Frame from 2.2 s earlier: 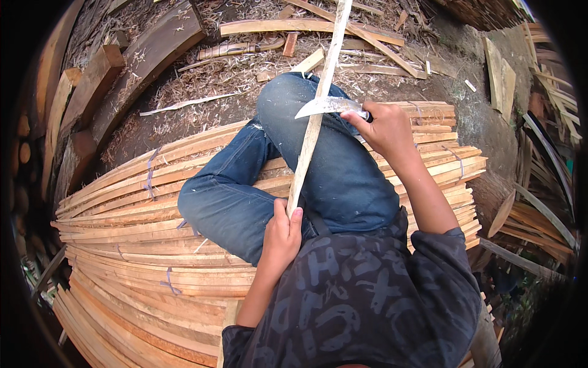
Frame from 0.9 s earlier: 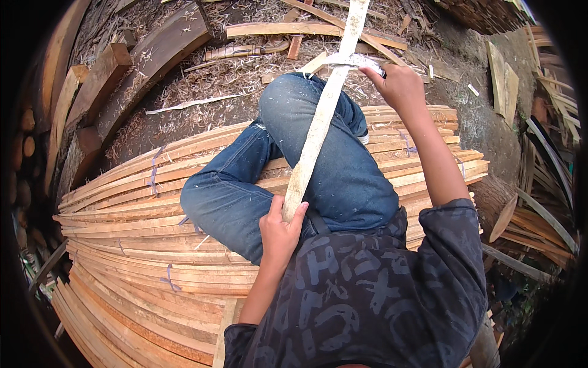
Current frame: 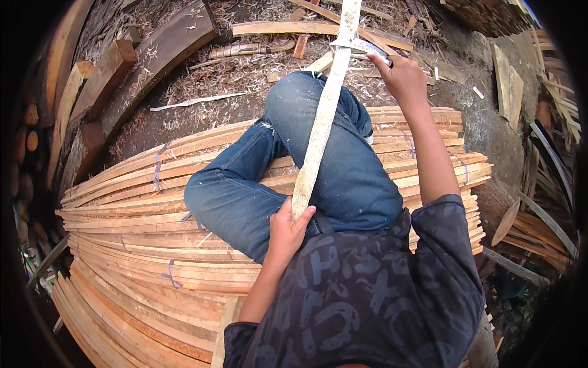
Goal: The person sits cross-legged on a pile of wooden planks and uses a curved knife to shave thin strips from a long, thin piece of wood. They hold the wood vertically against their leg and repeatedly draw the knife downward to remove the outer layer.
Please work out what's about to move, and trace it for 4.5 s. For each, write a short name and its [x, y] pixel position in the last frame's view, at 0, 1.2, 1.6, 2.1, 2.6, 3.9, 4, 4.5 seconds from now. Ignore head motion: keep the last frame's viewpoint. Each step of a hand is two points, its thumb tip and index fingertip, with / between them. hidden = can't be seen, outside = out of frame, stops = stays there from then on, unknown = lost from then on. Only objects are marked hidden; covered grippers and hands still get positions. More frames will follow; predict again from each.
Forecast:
curved knife with wooden handle: [367, 48] [381, 62] [350, 69] [339, 109] [359, 37] [346, 73] [347, 70] [341, 95]
left hand: [312, 206]/[303, 202] [307, 206]/[307, 209] [305, 207]/[306, 213] [300, 206]/[298, 222] [297, 204]/[297, 222] [304, 206]/[304, 211] stops
right hand: [369, 53]/[389, 67] [386, 72]/[400, 91] [351, 79]/[380, 83] [339, 121]/[368, 118] [359, 47]/[381, 61] [345, 84]/[376, 83] [345, 78]/[377, 72] [339, 105]/[367, 103]

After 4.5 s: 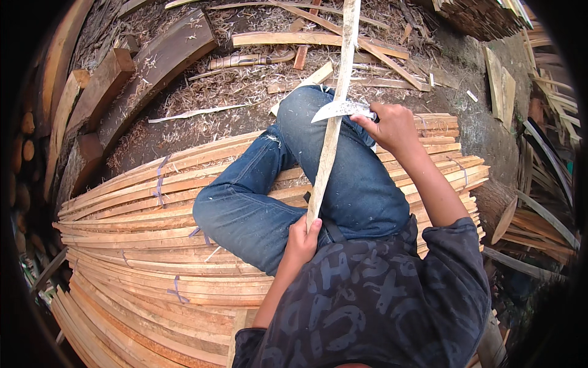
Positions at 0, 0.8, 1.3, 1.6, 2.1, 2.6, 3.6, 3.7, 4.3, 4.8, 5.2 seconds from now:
long pale wooden strip: [334, 124] [339, 117] [336, 116] [333, 113] [324, 125] [326, 123] [330, 120] [331, 122] [350, 118] [364, 110] [355, 113]
curved knife with wooden handle: [350, 109] [353, 98] [348, 90] [379, 50] [348, 89] [369, 45] [378, 66] [361, 90] [424, 32] [441, 32] [395, 66]
left hand: [317, 219]/[316, 222] [320, 218]/[316, 219] [317, 219]/[314, 224] [314, 221]/[314, 228] [304, 217]/[306, 236] [305, 216]/[307, 237] [311, 216]/[309, 235] [312, 217]/[310, 235] [325, 223]/[318, 226] [329, 223]/[323, 215] [329, 220]/[325, 215]
right hand: [350, 119]/[375, 116] [353, 109]/[378, 105] [350, 98]/[376, 91] [381, 61]/[391, 64] [353, 97]/[372, 89] [369, 55]/[389, 58] [391, 69]/[394, 74] [380, 80]/[388, 79] [420, 52]/[433, 63] [437, 50]/[441, 60] [394, 77]/[417, 74]

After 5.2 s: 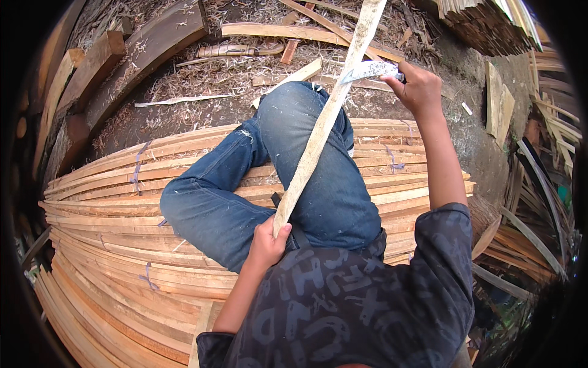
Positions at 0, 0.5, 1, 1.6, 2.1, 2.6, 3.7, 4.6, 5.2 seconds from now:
long pale wooden strip: [329, 115] [331, 117] [337, 114] [335, 106] [312, 129] [282, 158] [297, 176] [294, 167] [294, 157]
curved knife with wooden handle: [377, 69] [375, 68] [439, 32] [435, 32] [335, 131] [333, 140] [318, 154] [316, 137] [320, 89]
left hand: [289, 225]/[287, 218] [290, 224]/[287, 218] [289, 225]/[287, 217] [285, 224]/[286, 226] [270, 223]/[276, 238] [283, 218]/[285, 210] [295, 202]/[295, 208] [297, 178]/[300, 187] [300, 169]/[303, 181]
right hand: [374, 81]/[401, 80] [375, 86]/[402, 93] [437, 45]/[441, 68] [434, 50]/[440, 73] [330, 148]/[346, 154] [323, 166]/[336, 173] [329, 164]/[346, 159] [335, 141]/[342, 134] [338, 100]/[345, 98]

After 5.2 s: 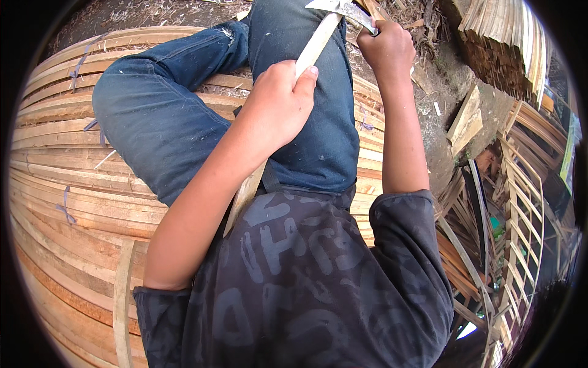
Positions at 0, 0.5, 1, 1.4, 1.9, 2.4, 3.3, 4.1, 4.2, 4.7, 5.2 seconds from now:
long pale wooden strip: [308, 57] [298, 76] [302, 74] [297, 76] [302, 74] [297, 79] [299, 74] [302, 76] [304, 78] [304, 77] [298, 73]
curved knife with wooden handle: [354, 12] [353, 35] [397, 41] [336, 47] [362, 34] [359, 34] [354, 39] [368, 29] [373, 25] [385, 28] [359, 37]
left hand: [313, 72]/[304, 90] [310, 91]/[304, 97] [316, 106]/[301, 98] [316, 107]/[299, 96] [318, 107]/[303, 99] [319, 104]/[302, 98] [321, 100]/[305, 94] [326, 101]/[307, 97] [329, 102]/[310, 102] [329, 100]/[310, 94] [323, 93]/[306, 94]
right hand: [368, 30]/[374, 34] [360, 74]/[358, 74] [394, 76]/[393, 92] [353, 80]/[365, 94] [365, 65]/[378, 85] [361, 64]/[374, 83] [356, 67]/[372, 84] [365, 45]/[384, 64] [365, 41]/[384, 60] [373, 47]/[390, 64] [360, 58]/[373, 83]

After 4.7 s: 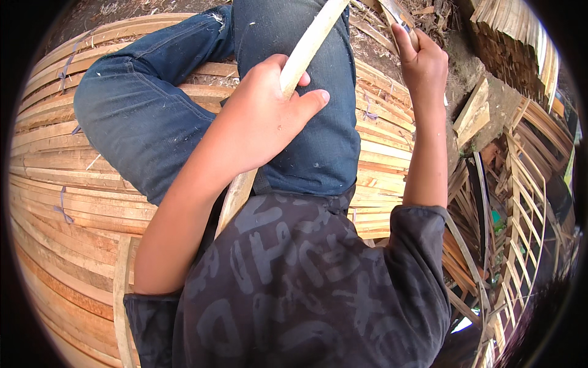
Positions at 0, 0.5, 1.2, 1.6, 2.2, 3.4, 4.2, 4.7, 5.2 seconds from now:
long pale wooden strip: [296, 68] [289, 64] [291, 66] [294, 63] [292, 64] [293, 65] [286, 60] [286, 66] [289, 60]
curved knife with wooden handle: [395, 13] [365, 22] [382, 10] [384, 11] [386, 8] [371, 8] [411, 4] [456, 2] outside
left hand: [325, 96]/[303, 88] [319, 88]/[298, 89] [315, 90]/[291, 89] [317, 91]/[293, 89] [316, 93]/[292, 92] [314, 92]/[289, 89] [314, 89]/[287, 88] [314, 92]/[285, 92] [314, 84]/[286, 87]
right hand: [380, 33]/[399, 53] [364, 46]/[379, 74] [376, 31]/[394, 56] [377, 28]/[394, 58] [381, 23]/[399, 44] [365, 33]/[378, 59] [393, 24]/[401, 52] [440, 21]/[433, 47] [369, 13]/[388, 39]

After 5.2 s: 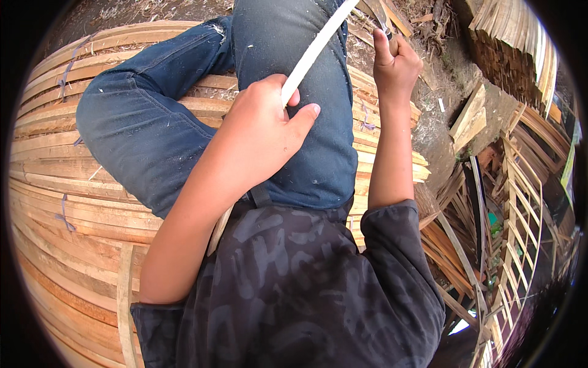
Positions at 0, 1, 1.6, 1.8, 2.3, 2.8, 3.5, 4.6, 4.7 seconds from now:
long pale wooden strip: [290, 86] [296, 82] [278, 74] [280, 70] [287, 70] [298, 60] [297, 73] stops
curved knife with wooden handle: [379, 14] [369, 44] [361, 14] [427, 12] [346, 22] [378, 27] [357, 55] [369, 39] [370, 39]
left hand: [315, 110]/[288, 114] [304, 94]/[274, 115] [265, 77]/[261, 120] [263, 77]/[261, 120] [274, 85]/[270, 121] [258, 118]/[236, 125] [244, 161]/[224, 162] [254, 159]/[231, 158] [254, 159]/[231, 158]
right hand: [370, 32]/[387, 56] [360, 78]/[362, 78] [359, 47]/[376, 65] [407, 29]/[409, 51] [354, 48]/[364, 72] [380, 50]/[381, 77] [376, 72]/[393, 95] [369, 52]/[398, 69] [369, 49]/[397, 65]

